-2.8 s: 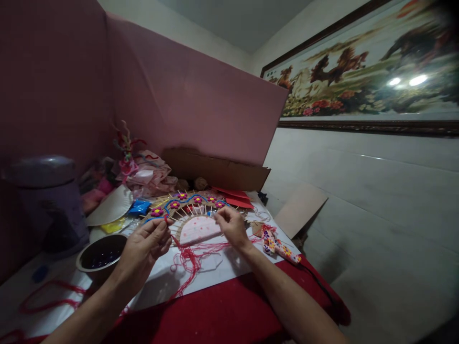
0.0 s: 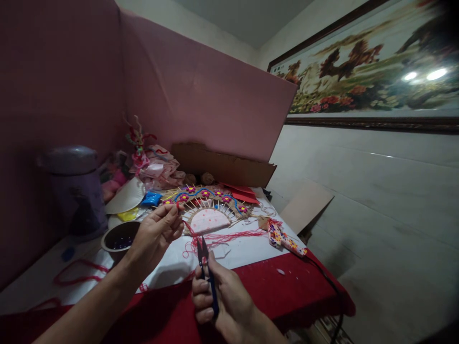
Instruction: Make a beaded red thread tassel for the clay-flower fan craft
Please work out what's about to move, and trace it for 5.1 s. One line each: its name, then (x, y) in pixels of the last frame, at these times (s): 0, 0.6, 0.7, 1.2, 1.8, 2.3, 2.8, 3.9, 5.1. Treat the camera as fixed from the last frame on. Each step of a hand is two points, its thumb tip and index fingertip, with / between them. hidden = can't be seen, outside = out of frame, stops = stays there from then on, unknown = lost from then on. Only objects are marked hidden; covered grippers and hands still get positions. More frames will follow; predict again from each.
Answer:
dark blue thread snips: (207, 270) (202, 256) (201, 255) (202, 252) (222, 240) (220, 256) stops
red thread strands: (186, 225) (190, 226) (189, 225) (189, 225) (189, 228) (198, 227) (202, 230) (202, 218) (196, 238)
left hand: (183, 210)/(179, 208) (185, 212)/(181, 208) (185, 212)/(182, 208) (185, 212)/(181, 210) (183, 211)/(181, 209) (203, 231)/(201, 238) (203, 230)/(199, 238) (195, 222)/(192, 230) (199, 229)/(193, 229)
right hand: (207, 249)/(199, 272) (204, 240)/(196, 255) (203, 238)/(195, 254) (204, 238)/(197, 250) (219, 242)/(216, 246) (196, 217)/(195, 234) (205, 217)/(208, 227) (220, 210)/(214, 211) (196, 237)/(191, 236)

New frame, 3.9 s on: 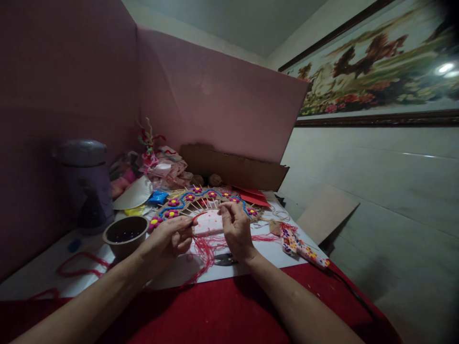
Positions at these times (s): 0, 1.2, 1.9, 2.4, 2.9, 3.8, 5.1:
red thread strands: (204, 214) (198, 235) (197, 234) (199, 235) (198, 233) (198, 223) (201, 239)
left hand: (196, 218)/(194, 226) (201, 226)/(196, 227) (200, 233)/(200, 233) (197, 232)/(198, 238) (202, 226)/(194, 236) (196, 226)/(199, 223) (201, 245)/(202, 234)
right hand: (225, 207)/(219, 209) (199, 235)/(193, 234) (200, 235)/(196, 232) (203, 236)/(194, 230) (205, 233)/(199, 233) (205, 227)/(205, 230) (196, 234)/(203, 236)

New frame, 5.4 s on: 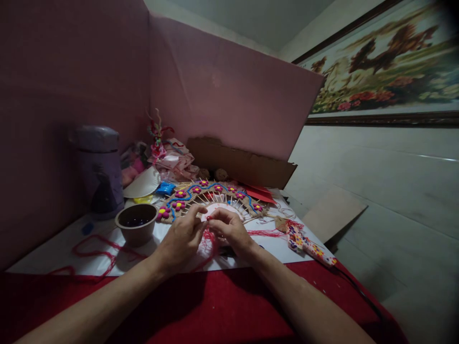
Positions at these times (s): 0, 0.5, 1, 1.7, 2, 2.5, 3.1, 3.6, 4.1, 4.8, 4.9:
red thread strands: (207, 226) (207, 224) (207, 221) (205, 216) (204, 222) (202, 226) (212, 213) (205, 221) stops
left hand: (206, 222)/(209, 215) (203, 223)/(204, 228) (201, 216)/(205, 216) (209, 214)/(207, 220) (209, 216)/(206, 218) (201, 214)/(200, 211) (195, 212)/(188, 215) (206, 213)/(207, 215) (205, 211)/(200, 212) (205, 214)/(202, 214) (207, 214)/(203, 216)
right hand: (209, 222)/(211, 224) (208, 224)/(211, 228) (211, 220)/(214, 223) (207, 221)/(211, 225) (205, 227)/(207, 229) (204, 229)/(207, 231) (219, 210)/(223, 213) (207, 224)/(211, 228) (206, 225)/(212, 229) (208, 220)/(213, 225) (208, 220)/(213, 225)

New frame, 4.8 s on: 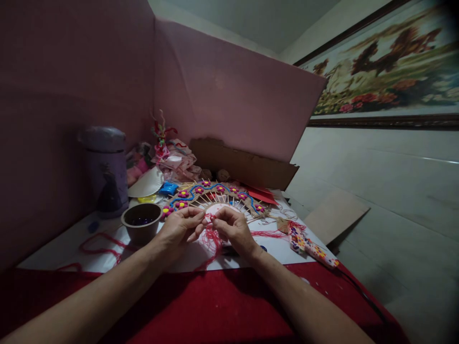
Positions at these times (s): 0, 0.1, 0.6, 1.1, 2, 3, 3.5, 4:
left hand: (208, 213)/(205, 214) (210, 213)/(207, 215) (210, 217)/(207, 210) (212, 215)/(206, 209) (215, 220)/(214, 220) (210, 212)/(206, 218) (210, 209)/(206, 213) (209, 212)/(207, 214)
right hand: (212, 220)/(217, 224) (212, 219)/(216, 225) (211, 222)/(216, 225) (207, 231)/(208, 214) (213, 219)/(216, 223) (211, 221)/(215, 224) (207, 224)/(209, 224) (211, 221)/(210, 225)

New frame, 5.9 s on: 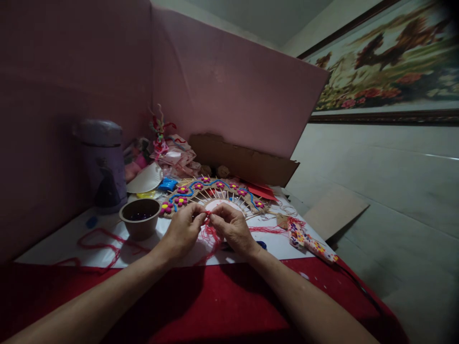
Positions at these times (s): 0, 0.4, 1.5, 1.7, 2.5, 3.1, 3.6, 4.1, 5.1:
red thread strands: (208, 216) (209, 216) (207, 217) (208, 217) (206, 218) (201, 226) (209, 220) (208, 216) (207, 211)
left hand: (208, 214)/(207, 218) (207, 215)/(209, 218) (208, 216)/(208, 209) (208, 215)/(209, 209) (204, 215)/(204, 210) (202, 213)/(200, 203) (207, 218)/(210, 206) (199, 212)/(198, 205) (206, 208)/(198, 216)
right hand: (209, 215)/(212, 220) (209, 219)/(210, 222) (209, 220)/(211, 223) (211, 216)/(213, 221) (209, 223)/(209, 226) (206, 230)/(204, 232) (210, 219)/(213, 224) (214, 211)/(218, 219) (214, 213)/(212, 217)

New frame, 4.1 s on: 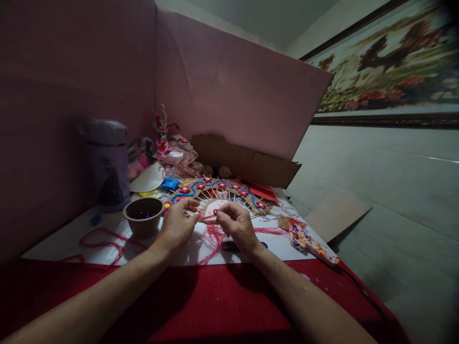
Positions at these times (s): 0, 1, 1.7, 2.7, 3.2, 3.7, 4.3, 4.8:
left hand: (201, 211)/(200, 204) (208, 208)/(200, 216) (212, 213)/(212, 212) (213, 213)/(213, 212) (210, 216)/(210, 224) (209, 217)/(211, 220) (205, 217)/(206, 220) (208, 217)/(211, 219)
right hand: (216, 211)/(220, 219) (216, 213)/(214, 217) (217, 212)/(216, 216) (213, 214)/(214, 220) (212, 216)/(216, 221) (213, 213)/(217, 219) (210, 219)/(213, 223) (209, 221)/(213, 225)

